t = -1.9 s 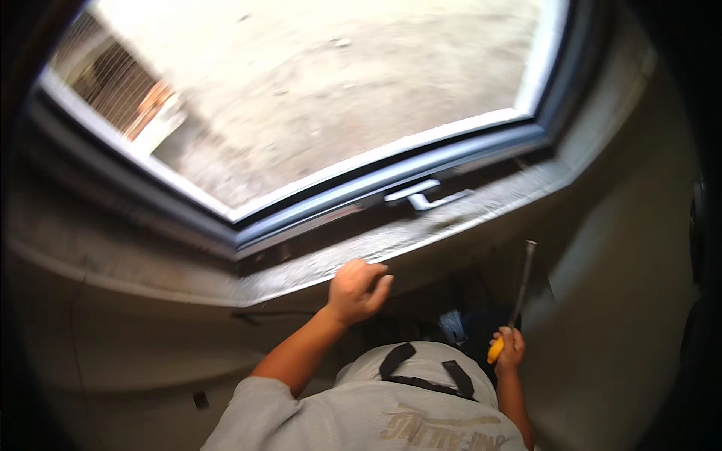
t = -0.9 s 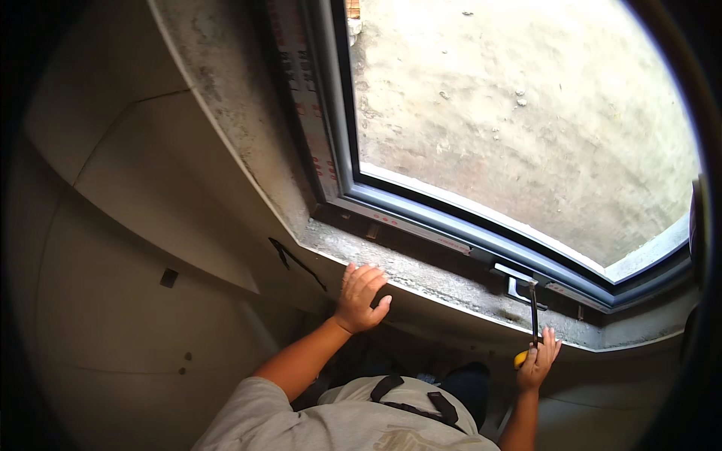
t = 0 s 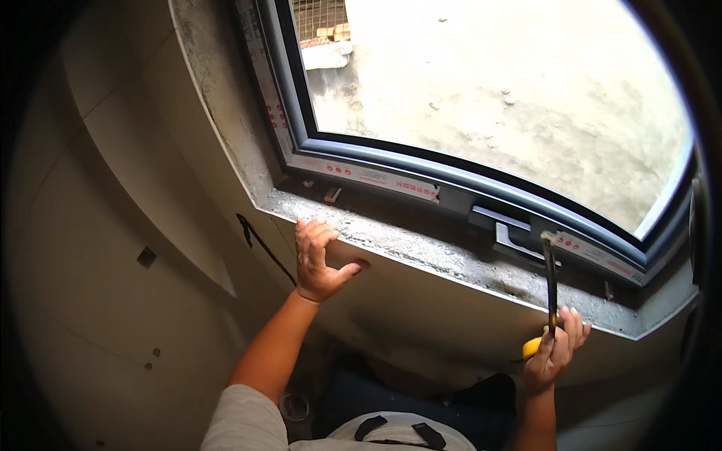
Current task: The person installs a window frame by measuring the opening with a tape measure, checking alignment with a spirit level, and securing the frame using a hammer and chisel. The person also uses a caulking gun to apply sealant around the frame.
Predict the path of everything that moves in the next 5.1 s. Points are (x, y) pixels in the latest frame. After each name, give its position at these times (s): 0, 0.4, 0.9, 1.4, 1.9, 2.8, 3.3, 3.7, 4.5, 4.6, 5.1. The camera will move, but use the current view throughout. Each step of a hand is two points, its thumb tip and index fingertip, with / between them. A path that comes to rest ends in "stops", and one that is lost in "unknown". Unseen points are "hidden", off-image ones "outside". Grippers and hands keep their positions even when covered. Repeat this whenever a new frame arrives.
yellow tape measure: (532, 347) (531, 349) (532, 345) (530, 346) (529, 347) (529, 345) (527, 344) (524, 343) stops
left hand: (361, 262)/(336, 236) (362, 257)/(338, 234) (363, 253)/(341, 230) (357, 246)/(341, 230) (354, 246)/(340, 231) (350, 246)/(338, 231) (349, 247)/(337, 231) (344, 248)/(336, 234) (329, 245)/(320, 226) (333, 250)/(326, 234) (343, 250)/(334, 233)
right hand: (553, 332)/(550, 331) (550, 330)/(547, 329) (551, 326)/(547, 329) (550, 327)/(546, 327) (549, 327)/(545, 328) (549, 326)/(546, 326) (547, 327)/(544, 327) (543, 335)/(542, 326) (532, 331)/(531, 325) (534, 331)/(533, 324) (539, 328)/(535, 331)

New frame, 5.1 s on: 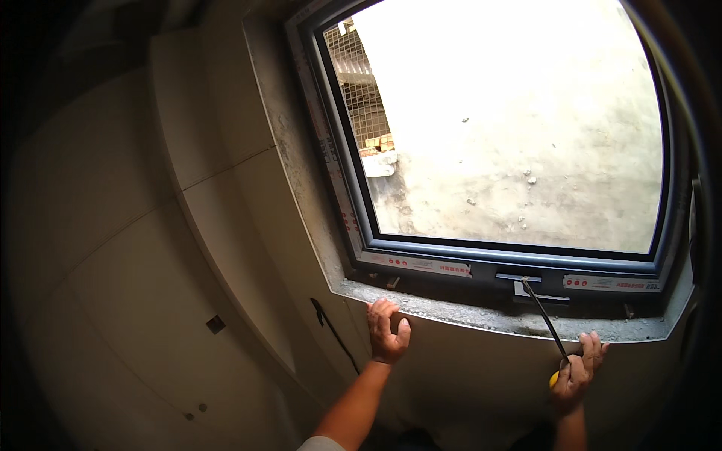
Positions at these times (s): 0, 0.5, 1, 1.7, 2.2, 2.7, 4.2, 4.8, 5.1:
yellow tape measure: (556, 380) (557, 383) (551, 384) outside outside outside outside outside hidden
left hand: (404, 321)/(397, 308) (405, 323)/(399, 307) (397, 336)/(392, 313) (476, 332)/(490, 310) (500, 340)/(512, 330) (497, 344)/(504, 337) unknown
right hand: (571, 363)/(569, 367) (574, 368)/(572, 370) (563, 370)/(564, 370) outside outside outside unknown

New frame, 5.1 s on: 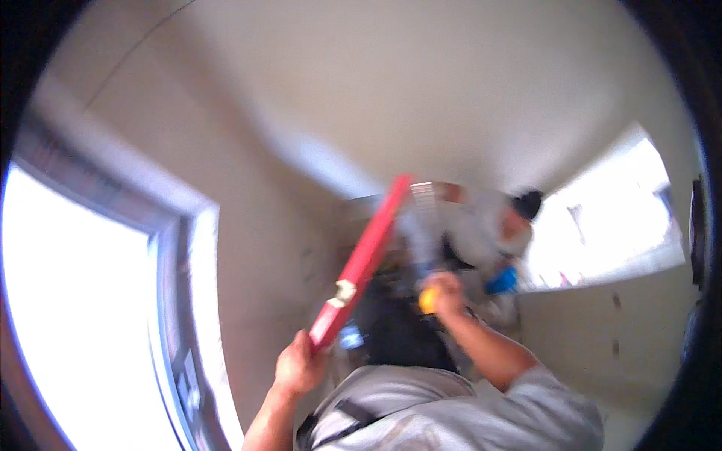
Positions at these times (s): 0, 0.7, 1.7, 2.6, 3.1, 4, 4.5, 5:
yellow tape measure: (429, 300) (362, 304) (368, 312) stops
red spirit level: (350, 284) (156, 411) (155, 418) (127, 437) (128, 448) (115, 435) (132, 432) (142, 429)
left hand: (324, 351)/(309, 346) (193, 446)/(184, 447) (189, 441)/(178, 440) (172, 399)/(155, 378) (154, 403)/(157, 385) (151, 397)/(144, 400) (174, 396)/(164, 398) (181, 421)/(169, 420)
right hand: (433, 282)/(430, 284) (350, 281)/(350, 289) (354, 296)/(358, 302) stops

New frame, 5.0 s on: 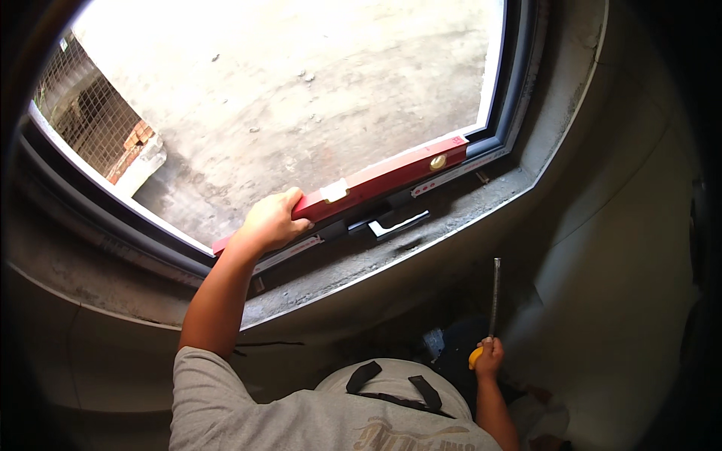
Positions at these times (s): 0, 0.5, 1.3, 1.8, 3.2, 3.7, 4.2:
yellow tape measure: (476, 357) (477, 357) (468, 374) (465, 385) (518, 402) (517, 415) (453, 355)
red spirit level: (338, 196) (336, 196) (488, 273) (505, 373) (522, 373) (535, 384) hidden
left hand: (309, 223)/(298, 205) (308, 222)/(299, 204) (364, 280)/(356, 268) (469, 354)/(466, 344) (388, 340)/(385, 327) (388, 337)/(382, 325) (438, 349)/(445, 320)
right hand: (489, 338)/(482, 343) (489, 338)/(483, 342) (477, 356)/(470, 355) (478, 363)/(472, 363) (534, 400)/(529, 397) (532, 409)/(527, 407) (466, 337)/(454, 333)

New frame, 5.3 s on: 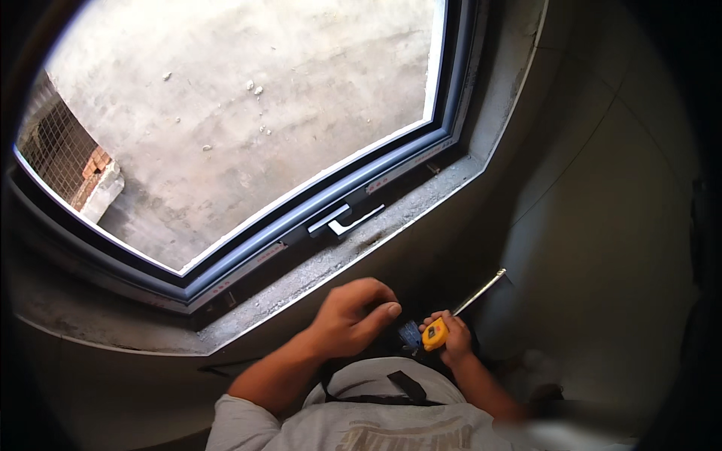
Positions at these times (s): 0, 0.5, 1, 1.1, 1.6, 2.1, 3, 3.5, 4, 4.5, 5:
yellow tape measure: (434, 334) (452, 341) (421, 360) (412, 363) (420, 367) (471, 380) (495, 377) (497, 339) (544, 341) (628, 278) hidden
wooden-handled hatchet hammer: hidden hidden hidden hidden hidden hidden (512, 336) (509, 326) (547, 313) (479, 155) (332, 11)
left hand: (395, 321)/(396, 308) outside (407, 347)/(403, 334) (404, 346)/(402, 343) (420, 333)/(402, 337) (416, 342)/(414, 333) (407, 347)/(409, 339) (398, 353)/(396, 343) (482, 348)/(494, 308) (466, 233)/(453, 208) (350, 12)/(339, 25)
right hand: (446, 311)/(433, 317) (462, 322)/(454, 325) (418, 341)/(407, 341) (403, 349)/(397, 346) (415, 352)/(409, 353) (481, 366)/(475, 368) (497, 369)/(498, 369) (493, 334)/(496, 332) (560, 313)/(548, 317) (630, 226)/(619, 227) unknown

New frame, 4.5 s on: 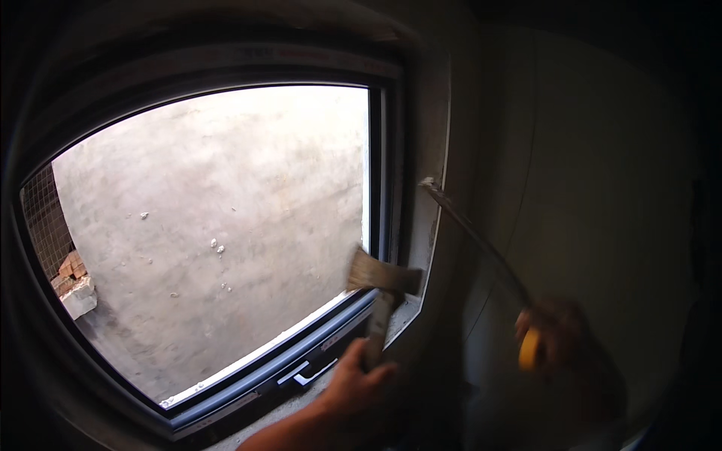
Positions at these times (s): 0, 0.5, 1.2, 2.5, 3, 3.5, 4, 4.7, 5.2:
yellow tape measure: (529, 347) (523, 92) (501, 76) (496, 77) stops
wooden-handled hatchet hammer: (379, 316) (259, 204) (287, 127) (273, 130) (271, 128) (269, 128) (262, 127) stops
left hand: (386, 370)/(372, 355) (273, 201)/(265, 213) (303, 102)/(298, 119) (283, 102)/(281, 116) (282, 101)/(277, 116) (281, 100)/(276, 114) (276, 100)/(270, 114) stops
right hand: (514, 315)/(508, 318) (491, 62)/(501, 76) (469, 58)/(475, 66) stops

